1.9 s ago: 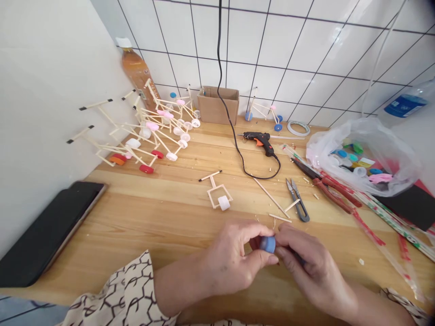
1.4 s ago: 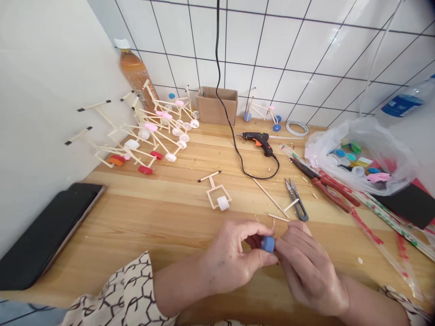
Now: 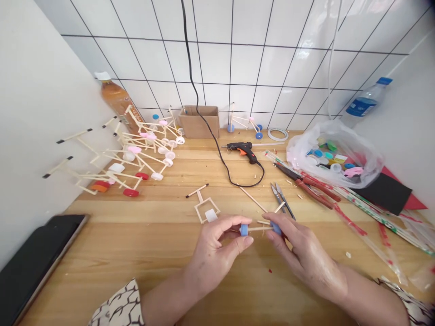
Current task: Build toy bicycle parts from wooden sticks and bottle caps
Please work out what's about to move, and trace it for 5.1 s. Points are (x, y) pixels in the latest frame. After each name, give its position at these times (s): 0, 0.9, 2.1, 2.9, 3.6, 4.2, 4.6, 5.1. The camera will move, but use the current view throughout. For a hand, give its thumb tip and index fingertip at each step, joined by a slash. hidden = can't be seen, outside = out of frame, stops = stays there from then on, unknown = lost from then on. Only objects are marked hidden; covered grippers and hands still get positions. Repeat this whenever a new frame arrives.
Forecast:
wooden axle with two blue cap wheels: (260, 229) (261, 227) (262, 245) (266, 242) (270, 245) (263, 273) (253, 246) (257, 244)
left hand: (252, 239)/(253, 225) (251, 237)/(251, 225) (270, 277)/(258, 238) (267, 262)/(273, 264) (268, 267)/(262, 240) (256, 246)/(264, 253) (246, 230)/(246, 238) (250, 223)/(255, 231)
right hand: (271, 232)/(263, 218) (273, 234)/(263, 217) (263, 231)/(258, 219) (264, 226)/(261, 221) (265, 228)/(260, 210) (255, 258)/(247, 220) (252, 249)/(255, 254) (255, 244)/(262, 257)

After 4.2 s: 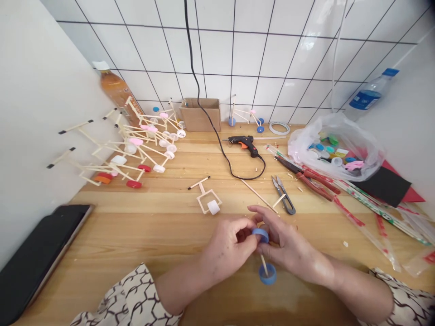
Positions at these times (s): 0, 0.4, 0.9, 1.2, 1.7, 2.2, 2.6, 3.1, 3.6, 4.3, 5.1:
wooden axle with two blue cap wheels: (264, 259) (254, 235) (258, 232) (258, 229) (258, 227) (263, 237) (266, 241) (265, 241) (263, 240) stops
left hand: (257, 234)/(265, 241) (248, 219)/(248, 227) (251, 212)/(257, 220) (248, 207)/(252, 214) (253, 214)/(255, 228) (260, 232)/(262, 223) (262, 235)/(263, 223) (261, 240)/(266, 225) (261, 241)/(266, 227) (262, 235)/(265, 225) (259, 232)/(264, 221)
right hand: (256, 246)/(248, 210) (254, 237)/(256, 241) (257, 232)/(263, 244) (258, 230)/(266, 242) (265, 230)/(268, 243) (265, 237)/(273, 250) (266, 240)/(272, 254) (268, 243)/(270, 255) (270, 242)/(270, 253) (269, 236)/(273, 248) (263, 235)/(270, 248)

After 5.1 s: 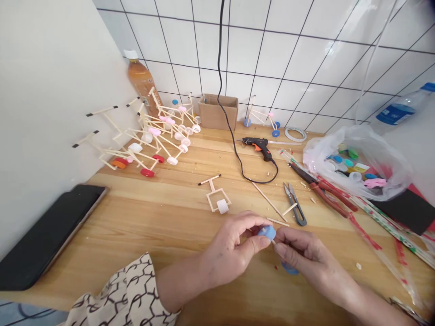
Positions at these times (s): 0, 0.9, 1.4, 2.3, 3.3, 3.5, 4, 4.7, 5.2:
wooden axle with two blue cap wheels: (275, 245) (273, 228) (269, 223) (268, 239) (265, 243) (263, 245) (269, 243) stops
left hand: (271, 240)/(276, 229) (274, 250)/(273, 239) (267, 243)/(270, 236) (272, 252)/(273, 231) (265, 255)/(269, 241) (261, 256)/(266, 244) (260, 258)/(261, 239) (257, 253)/(257, 246) (257, 254)/(257, 246)
right hand: (274, 244)/(279, 258) (273, 230)/(274, 234) (276, 228)/(276, 229) (280, 240)/(270, 245) (272, 241)/(269, 254) (269, 244)/(267, 253) (292, 254)/(279, 236) (287, 250)/(282, 248) (288, 252)/(282, 248)

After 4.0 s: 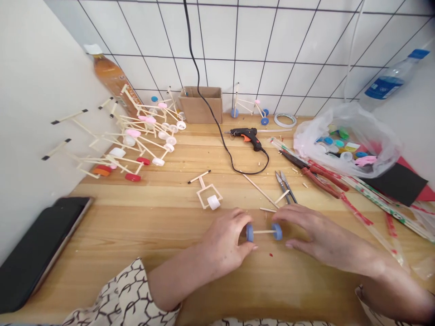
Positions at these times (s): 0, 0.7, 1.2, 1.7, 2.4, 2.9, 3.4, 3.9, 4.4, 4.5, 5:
wooden axle with two blue cap wheels: (264, 232) (263, 234) (263, 234) (263, 235) (264, 234) (264, 233) (263, 232) (262, 233) (262, 233) (262, 233) (259, 215)
left hand: (255, 248)/(255, 230) (252, 244)/(252, 236) (251, 244)/(251, 236) (252, 253)/(251, 232) (258, 255)/(250, 235) (261, 250)/(251, 234) (259, 249)/(251, 235) (252, 244)/(250, 238) (255, 246)/(251, 234) (258, 242)/(252, 231) (203, 184)/(203, 187)
right hand: (286, 240)/(272, 224) (281, 237)/(276, 236) (282, 239)/(275, 236) (286, 242)/(273, 228) (285, 243)/(273, 230) (280, 236)/(273, 232) (279, 238)/(271, 234) (275, 239)/(268, 234) (277, 224)/(276, 225) (280, 219)/(278, 221) (276, 203)/(276, 208)

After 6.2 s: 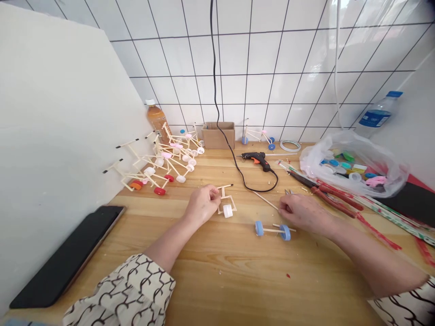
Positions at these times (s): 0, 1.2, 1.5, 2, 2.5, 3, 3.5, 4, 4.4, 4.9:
long bare wooden stick: (273, 206) (273, 206) (273, 206) (273, 206) (273, 206) (273, 206) (265, 205) (273, 194) (257, 221) (245, 229)
left hand: (218, 197)/(220, 196) (229, 212)/(228, 201) (228, 211)/(229, 201) (226, 209)/(227, 197) (228, 210)/(227, 195) (219, 190)/(214, 197) (219, 193)/(217, 202) (217, 187)/(214, 196) (239, 205)/(240, 206) (238, 207)/(237, 210)
right hand: (285, 209)/(285, 216) (283, 210)/(283, 217) (283, 209)/(283, 216) (282, 206)/(283, 214) (282, 207)/(283, 215) (281, 207)/(282, 214) (280, 206)/(281, 214) (277, 200)/(280, 206) (263, 229)/(260, 232) (253, 242)/(255, 251)

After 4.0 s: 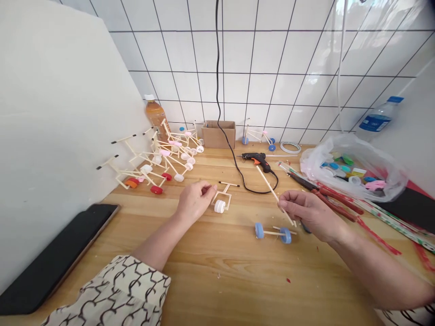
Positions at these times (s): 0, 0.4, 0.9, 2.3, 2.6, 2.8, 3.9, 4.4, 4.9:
long bare wooden stick: (276, 197) (259, 224) (246, 232) (262, 248) (261, 246) (259, 246) (301, 198) (307, 206) (307, 206)
sticks in green-printed plastic wrapper: (384, 216) (384, 216) (384, 216) (384, 216) (384, 216) (384, 216) (384, 216) (384, 216) (368, 203)
left hand: (217, 187)/(213, 197) (240, 206)/(240, 207) (239, 208)/(238, 212) (244, 221)/(238, 224) (243, 218)/(237, 222) (242, 216)/(236, 222) (243, 220)/(239, 226) (248, 237)/(246, 245) (250, 243)/(249, 251)
right hand: (279, 202)/(282, 209) (265, 233)/(261, 236) (254, 246)/(255, 255) (256, 247)/(261, 257) (257, 245)/(259, 255) (257, 250)/(258, 256) (306, 200)/(311, 207) unknown

